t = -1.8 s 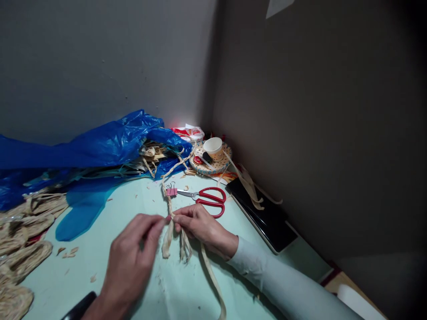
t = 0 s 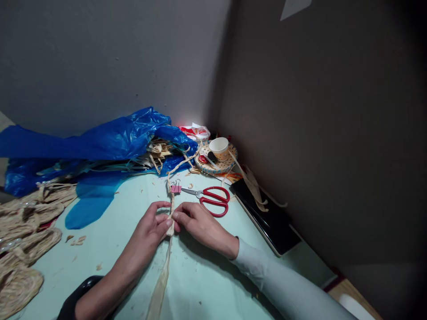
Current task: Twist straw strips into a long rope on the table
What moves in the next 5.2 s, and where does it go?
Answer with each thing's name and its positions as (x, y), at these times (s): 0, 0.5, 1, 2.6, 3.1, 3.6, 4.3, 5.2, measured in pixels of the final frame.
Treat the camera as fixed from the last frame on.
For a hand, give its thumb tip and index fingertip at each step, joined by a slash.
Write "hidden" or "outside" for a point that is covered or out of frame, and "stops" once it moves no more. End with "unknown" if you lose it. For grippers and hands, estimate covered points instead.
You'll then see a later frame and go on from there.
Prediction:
pale straw strip: (250, 185) (250, 185) (250, 185) (250, 185) (237, 163) (234, 235) (226, 282) (205, 274)
left hand: (179, 215)/(173, 206) (173, 217)/(172, 229) (174, 238)/(183, 224) unknown
right hand: (175, 214)/(177, 229) (177, 218)/(179, 224) (181, 218)/(177, 223) (184, 220)/(190, 220) (246, 171)/(240, 170) (203, 194)/(204, 200) (191, 229)/(195, 240) (185, 217)/(187, 219)

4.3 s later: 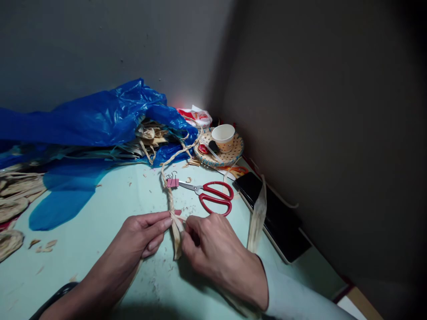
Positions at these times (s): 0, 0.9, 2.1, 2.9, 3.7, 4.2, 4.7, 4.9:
braided straw rope: (170, 199) (170, 202) (166, 204) stops
pale straw strip: (230, 299) (205, 290) outside (237, 291) (230, 294) (232, 294) (235, 291) hidden
left hand: (176, 217)/(181, 218) (176, 218)/(178, 218) (176, 230)/(177, 225) (171, 229)/(165, 226) (168, 239)/(172, 244) (170, 259)/(175, 241) (182, 227)/(173, 237) (176, 226)/(172, 241)
right hand: (189, 234)/(193, 247) (182, 220)/(184, 221) (167, 256)/(164, 253) (176, 224)/(172, 238) (172, 228)/(169, 239) (171, 230)/(171, 238) (175, 229)/(168, 237) (181, 231)/(184, 238)

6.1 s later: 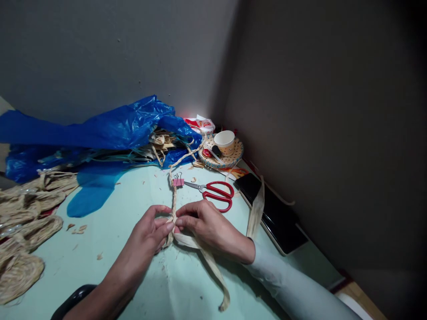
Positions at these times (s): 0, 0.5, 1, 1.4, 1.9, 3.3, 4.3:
left hand: (179, 219)/(172, 211) (171, 222)/(170, 235) (173, 245)/(184, 228) (178, 222)/(171, 210) (184, 226)/(184, 238) (180, 223)/(179, 231) (177, 234)/(176, 250)
right hand: (177, 220)/(173, 224) (181, 219)/(181, 225) (180, 220)/(179, 226) (176, 222)/(179, 223) (183, 219)/(180, 224) (183, 212)/(181, 216) (180, 226)/(189, 241)

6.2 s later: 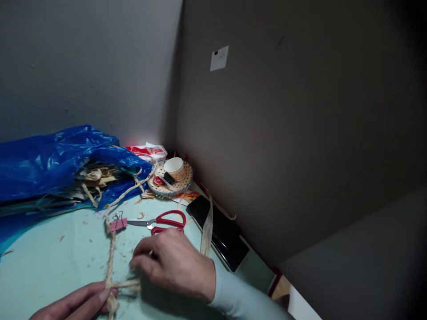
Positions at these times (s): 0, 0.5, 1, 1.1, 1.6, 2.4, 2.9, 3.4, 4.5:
pale straw strip: (207, 227) (207, 241) outside outside outside outside outside outside hidden
right hand: (139, 257)/(138, 259) (209, 202)/(205, 203) (122, 290)/(127, 295) (122, 291)/(126, 294) (118, 287)/(121, 291) (119, 289)/(125, 297) (112, 297)/(115, 313) (107, 296)/(111, 310) (104, 296)/(107, 308)

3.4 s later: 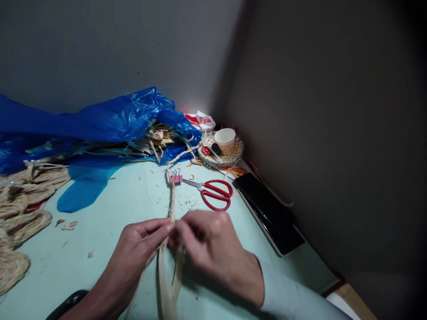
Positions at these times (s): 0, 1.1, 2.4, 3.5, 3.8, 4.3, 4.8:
left hand: (180, 223)/(181, 225) (174, 227)/(174, 222) (177, 268)/(190, 248) (184, 234)/(186, 239) (182, 233)/(183, 228) (178, 232)/(177, 224) (172, 233)/(174, 235)
right hand: (178, 227)/(179, 237) (173, 226)/(175, 234) (176, 229)/(179, 231) (181, 247)/(180, 249) (175, 258)/(171, 251) (173, 227)/(171, 237) (173, 234)/(175, 241)

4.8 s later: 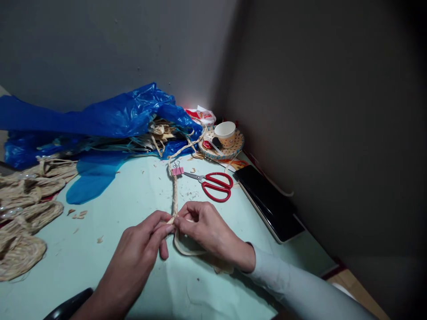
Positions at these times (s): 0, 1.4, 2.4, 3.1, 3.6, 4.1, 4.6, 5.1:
left hand: (174, 220)/(176, 223) (174, 244)/(181, 238) (184, 223)/(178, 235) (183, 220)/(174, 238) (180, 220)/(175, 238) (182, 229)/(179, 235) (178, 230)/(167, 251) (177, 230)/(164, 260)
right hand: (175, 221)/(177, 228) (169, 224)/(172, 227) (178, 224)/(179, 218) (185, 228)/(191, 237) (177, 266)/(170, 249) (171, 224)/(173, 241) (175, 224)/(173, 231) (178, 226)/(175, 238)

